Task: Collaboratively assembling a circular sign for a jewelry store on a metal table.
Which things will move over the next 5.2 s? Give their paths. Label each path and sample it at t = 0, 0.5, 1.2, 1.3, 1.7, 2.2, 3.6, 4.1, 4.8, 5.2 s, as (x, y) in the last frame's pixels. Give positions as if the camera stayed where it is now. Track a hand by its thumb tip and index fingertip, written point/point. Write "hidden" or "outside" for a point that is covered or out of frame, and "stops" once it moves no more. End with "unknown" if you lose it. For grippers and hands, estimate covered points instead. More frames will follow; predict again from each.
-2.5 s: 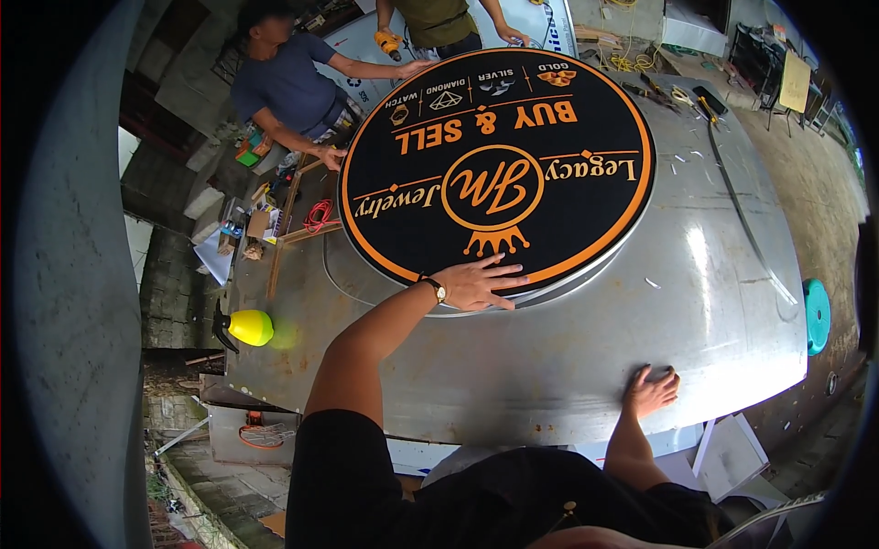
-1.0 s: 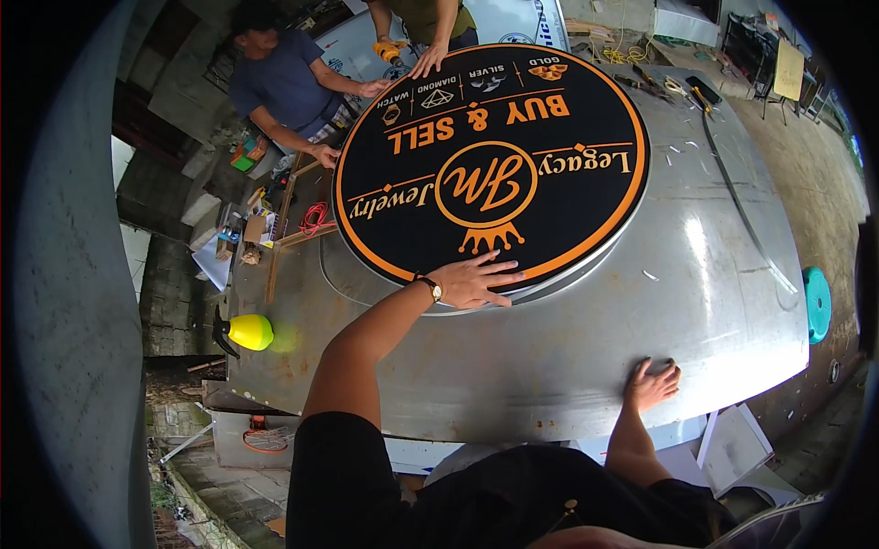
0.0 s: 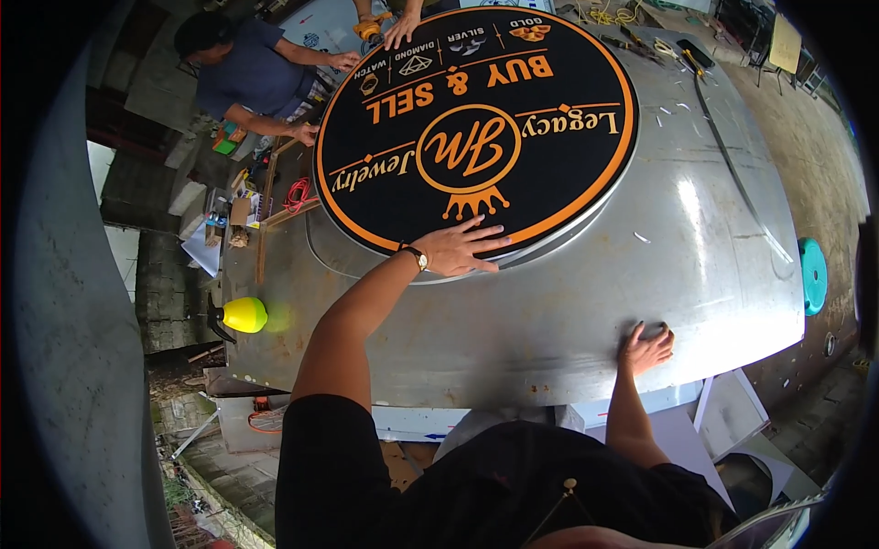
round black and orange jewelry sign: (474, 129) (468, 134) (447, 135) (449, 133) (459, 129) (463, 129) (459, 130) (457, 131) stops
long flexible metal trim strip: (519, 264) (519, 264) (519, 264) (519, 264) (667, 317) (674, 289) (519, 262) (519, 263) (514, 264) (511, 260)
left hand: (476, 268)/(497, 272) (476, 268)/(496, 271) (483, 265)/(510, 247) (484, 263)/(511, 242) (483, 261)/(509, 233) stops
right hand: (643, 322)/(668, 325) (570, 292)/(574, 292) (503, 273)/(505, 252) (498, 271)/(498, 248) (659, 310)/(690, 307) (677, 297)/(672, 282) (519, 268)/(516, 259) (522, 268)/(520, 262) (518, 268)/(512, 258) (516, 266)/(507, 252)

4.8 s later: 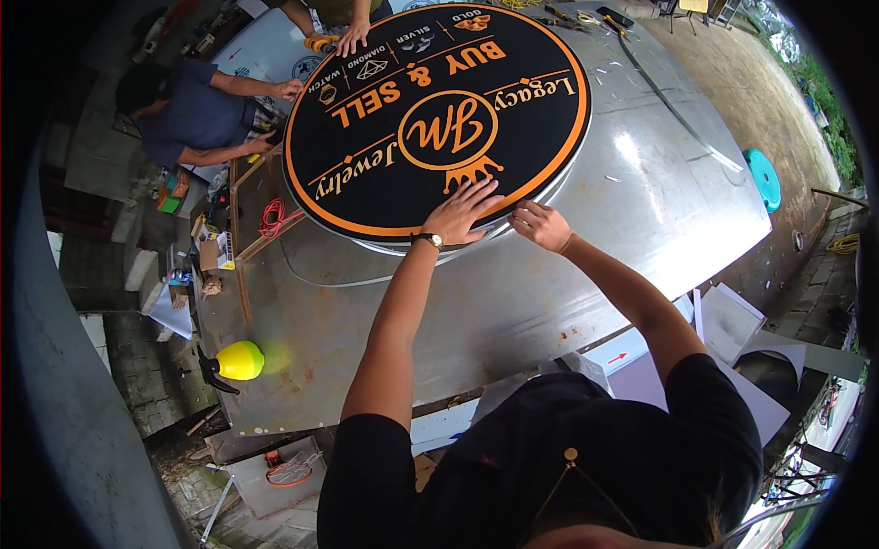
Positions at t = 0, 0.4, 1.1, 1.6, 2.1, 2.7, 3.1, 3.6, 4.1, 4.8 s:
round black and orange jewelry sign: (437, 117) (433, 117) (431, 119) (427, 117) stops
long flexible metal trim strip: (514, 225) (503, 225) (495, 233) (480, 241) (473, 246) stops
right hand: (522, 225)/(515, 217) (519, 224)/(508, 214) (521, 224)/(511, 213) (519, 224)/(497, 214) stops

